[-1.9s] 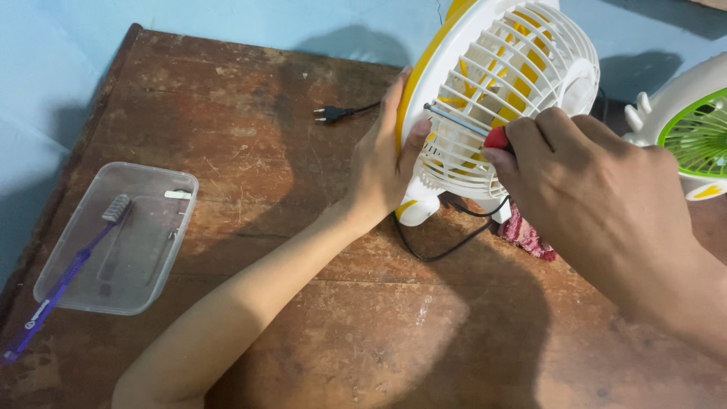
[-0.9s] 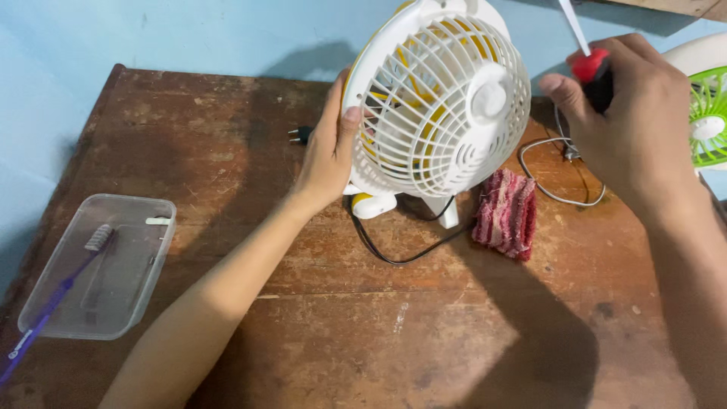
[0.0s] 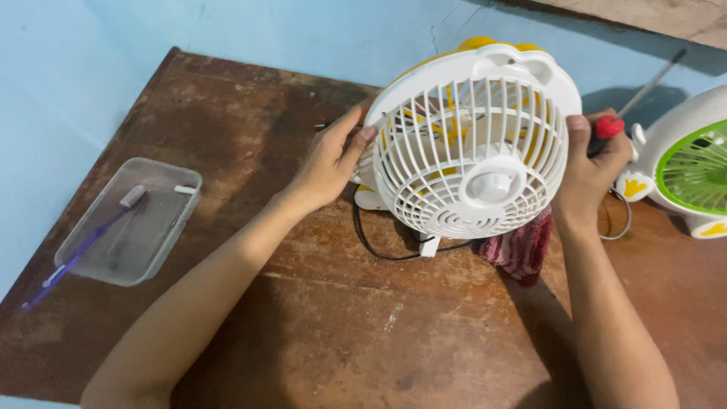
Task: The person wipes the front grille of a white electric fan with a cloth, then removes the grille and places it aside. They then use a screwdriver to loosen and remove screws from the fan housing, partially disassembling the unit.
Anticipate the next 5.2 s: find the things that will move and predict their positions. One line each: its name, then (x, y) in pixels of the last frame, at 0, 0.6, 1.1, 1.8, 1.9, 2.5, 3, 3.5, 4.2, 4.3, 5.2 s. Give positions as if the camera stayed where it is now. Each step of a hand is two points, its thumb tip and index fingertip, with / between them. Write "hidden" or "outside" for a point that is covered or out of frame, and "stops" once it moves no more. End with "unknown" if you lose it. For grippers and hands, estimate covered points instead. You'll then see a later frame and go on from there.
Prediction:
white and yellow electric fan: (470, 145) (485, 141) (469, 143) (469, 136) (468, 137) (481, 143) (469, 144) (466, 154) (467, 148) (467, 148) (467, 157)
red and black screwdriver: (608, 127) (600, 149) hidden hidden hidden hidden (599, 138) (597, 138) (634, 101) (630, 101) (661, 101)
small metal screw: hidden hidden hidden hidden hidden (181, 181) (344, 128) (541, 95) hidden hidden hidden
left hand: (372, 131)/(376, 94) (218, 147)/(216, 126) (126, 193)/(133, 178) (167, 208)/(173, 196) (170, 202)/(174, 189) (179, 187)/(177, 167) (337, 134)/(339, 115) (541, 104)/(546, 78) (532, 115)/(557, 79) (530, 118)/(556, 78) (501, 98)/(504, 54)
right hand: (577, 120)/(575, 136) (585, 131)/(566, 139) (552, 145)/(531, 153) (557, 145)/(533, 151) (560, 144)/(535, 150) (578, 136)/(547, 138) (572, 132)/(579, 140) (564, 128)/(565, 151) (535, 108)/(586, 122) (534, 115)/(583, 126) (560, 103)/(606, 121)

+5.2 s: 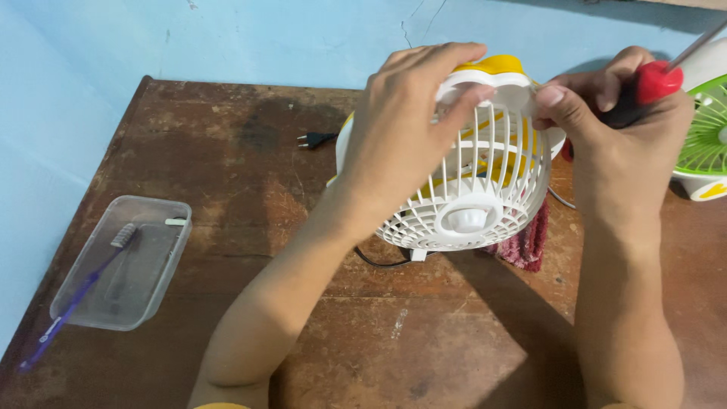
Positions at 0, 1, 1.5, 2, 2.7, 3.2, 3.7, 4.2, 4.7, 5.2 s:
white and yellow electric fan: (457, 161) (432, 123) (426, 123) (427, 123) (429, 121) (427, 116) (428, 117) (427, 116) (424, 113) (423, 121)
red and black screwdriver: (655, 82) (546, 27) (521, 14) (506, 13) (487, 23) outside (463, 16) (466, 9) (436, 15) (442, 20)
left hand: (485, 96)/(482, 50) (447, 15)/(451, 1) (426, 30)/(434, 24) (426, 30)/(431, 24) (425, 30)/(433, 23) (421, 18)/(428, 24) (405, 32)/(429, 16) (410, 21)/(426, 17) (400, 11)/(411, 41) (408, 11)/(418, 25)
right hand: (548, 94)/(599, 109) (493, 47)/(523, 62) (476, 40)/(495, 37) (470, 37)/(490, 33) (464, 40)/(486, 22) (455, 26)/(479, 9) (461, 22)/(464, 9) (456, 25)/(464, 1) (434, 41)/(433, 9) (432, 47)/(436, 27)

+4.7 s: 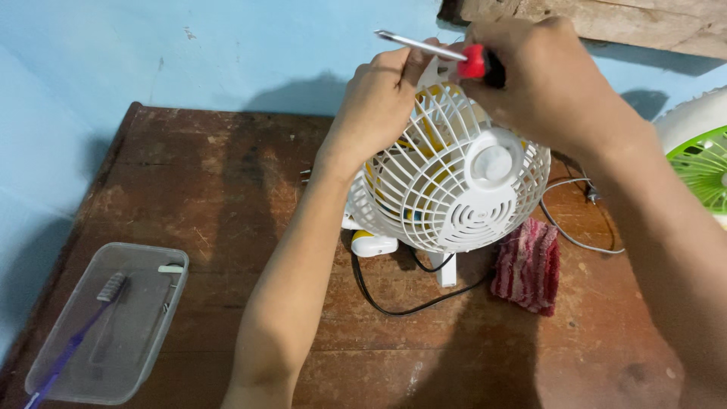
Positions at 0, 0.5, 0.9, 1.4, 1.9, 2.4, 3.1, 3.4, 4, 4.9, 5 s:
white and yellow electric fan: (451, 157) (451, 165) (446, 166) (452, 192) (461, 212) (462, 212) (467, 202) (461, 168) (457, 159) (445, 172) (443, 174)
red and black screwdriver: (474, 62) (479, 67) (458, 64) (550, 150) (528, 200) (515, 191) (543, 158) (686, 113) (631, 142) (585, 145) (582, 145)
small metal screw: hidden hidden hidden hidden hidden hidden hidden (573, 138) (550, 147) hidden hidden
left hand: (429, 52)/(434, 80) (439, 54)/(444, 65) (436, 48)/(445, 50) (462, 145)/(504, 83) (455, 169)/(504, 111) (466, 175)/(523, 107) (472, 152)/(519, 99) (467, 99)/(477, 63) (447, 69)/(461, 57) (433, 79)/(447, 82) (431, 86)/(440, 89)
right hand: (469, 87)/(471, 57) (467, 94)/(472, 74) (459, 79)/(471, 68) (518, 150)/(541, 149) (527, 194)/(528, 177) (508, 184)/(516, 166) (517, 168)/(534, 149) (590, 135)/(643, 145) (566, 156)/(605, 159) (535, 152)/(559, 162) (531, 156)/(557, 163)

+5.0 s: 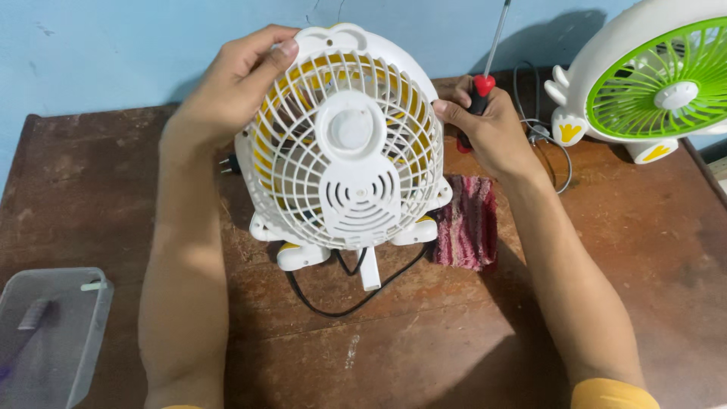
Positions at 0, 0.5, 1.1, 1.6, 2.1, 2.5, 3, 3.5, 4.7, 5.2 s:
white and yellow electric fan: (343, 141) (353, 161) (353, 167) (354, 164) (347, 159) (348, 163) (344, 161) (342, 162) (329, 177) (323, 172)
red and black screwdriver: (483, 85) (491, 91) (521, 114) (502, 130) (483, 126) (479, 116) (468, 110) (474, 102) (437, 87) (425, 72)
left hand: (293, 47)/(315, 48) (407, 54)/(383, 36) (414, 76)/(399, 70) (413, 73)/(407, 67) (414, 66)/(402, 59) (402, 64)/(389, 57) (402, 66)/(384, 72) (397, 68)/(387, 66) (367, 74)/(359, 80) (353, 67)/(344, 71)
right hand: (436, 105)/(462, 108) (441, 108)/(469, 114) (535, 152)/(537, 100) (523, 153)/(522, 113) (494, 155)/(491, 129) (479, 133)/(509, 118) (479, 130)/(497, 100) (547, 110)/(510, 99) (459, 80)/(464, 49) (452, 75)/(454, 42)

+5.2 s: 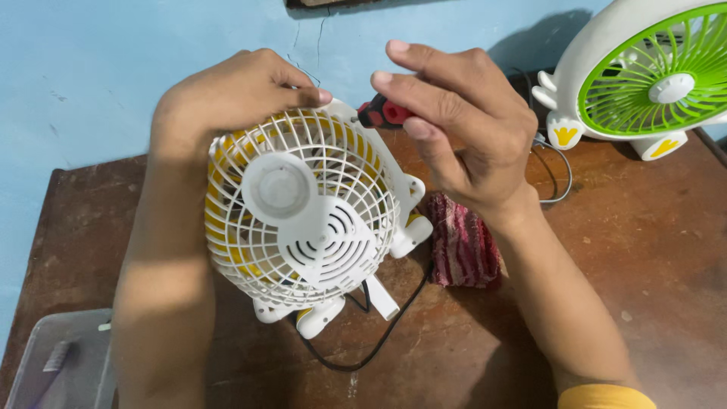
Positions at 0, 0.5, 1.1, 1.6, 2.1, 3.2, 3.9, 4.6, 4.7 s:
white and yellow electric fan: (307, 208) (314, 222) (321, 222) (306, 185) (306, 182) (325, 195) (323, 200) stops
red and black screwdriver: (370, 115) (361, 129) (371, 122) (383, 113) (388, 107) (428, 146) stops
left hand: (322, 103)/(318, 105) (325, 120)/(316, 139) (334, 120)/(331, 128) (331, 77)/(320, 70) (329, 76)/(313, 69) (355, 90)/(341, 79) (354, 96)/(344, 82) stops
right hand: (402, 113)/(392, 83) (377, 126)/(377, 109) (372, 125)/(392, 95) (424, 147)/(455, 124) (403, 118)/(422, 94) (444, 173)/(443, 136) (439, 181)/(442, 144) (434, 163)/(453, 139) (438, 177)/(455, 138)

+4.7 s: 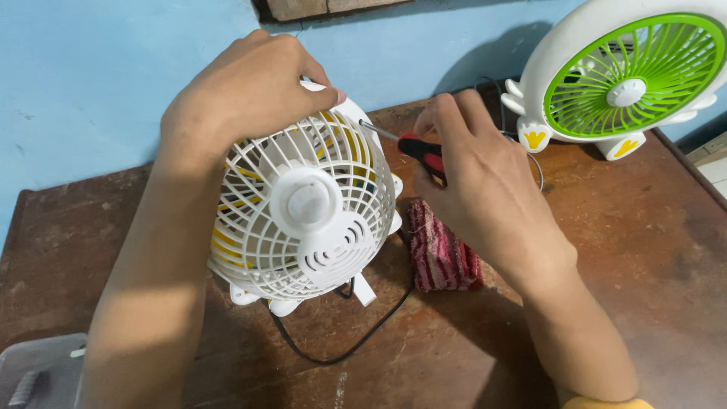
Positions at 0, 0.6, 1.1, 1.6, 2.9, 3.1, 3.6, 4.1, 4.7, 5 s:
white and yellow electric fan: (303, 201) (305, 199) (305, 200) (303, 201) (304, 198) (303, 198) (305, 199) (322, 216) (330, 225) (341, 239)
red and black screwdriver: (408, 143) (410, 140) (409, 138) (408, 141) (410, 141) (406, 141) (421, 148) (422, 99) (398, 118) (378, 73)
left hand: (331, 101)/(322, 89) (329, 97)/(321, 85) (329, 98)/(323, 87) (330, 99)/(321, 86) (329, 97)/(324, 86) (332, 97)/(324, 84) (338, 100)/(333, 88) (377, 131)/(372, 114) (393, 143)/(399, 99) (407, 169)/(406, 125)
right hand: (414, 171)/(427, 133) (411, 152)/(424, 130) (415, 149)/(420, 132) (413, 157)/(416, 131) (413, 152)/(420, 118) (413, 160)/(414, 129) (417, 161)/(439, 123) (407, 119)/(401, 121) (412, 126)/(387, 143) (398, 128)/(380, 126)

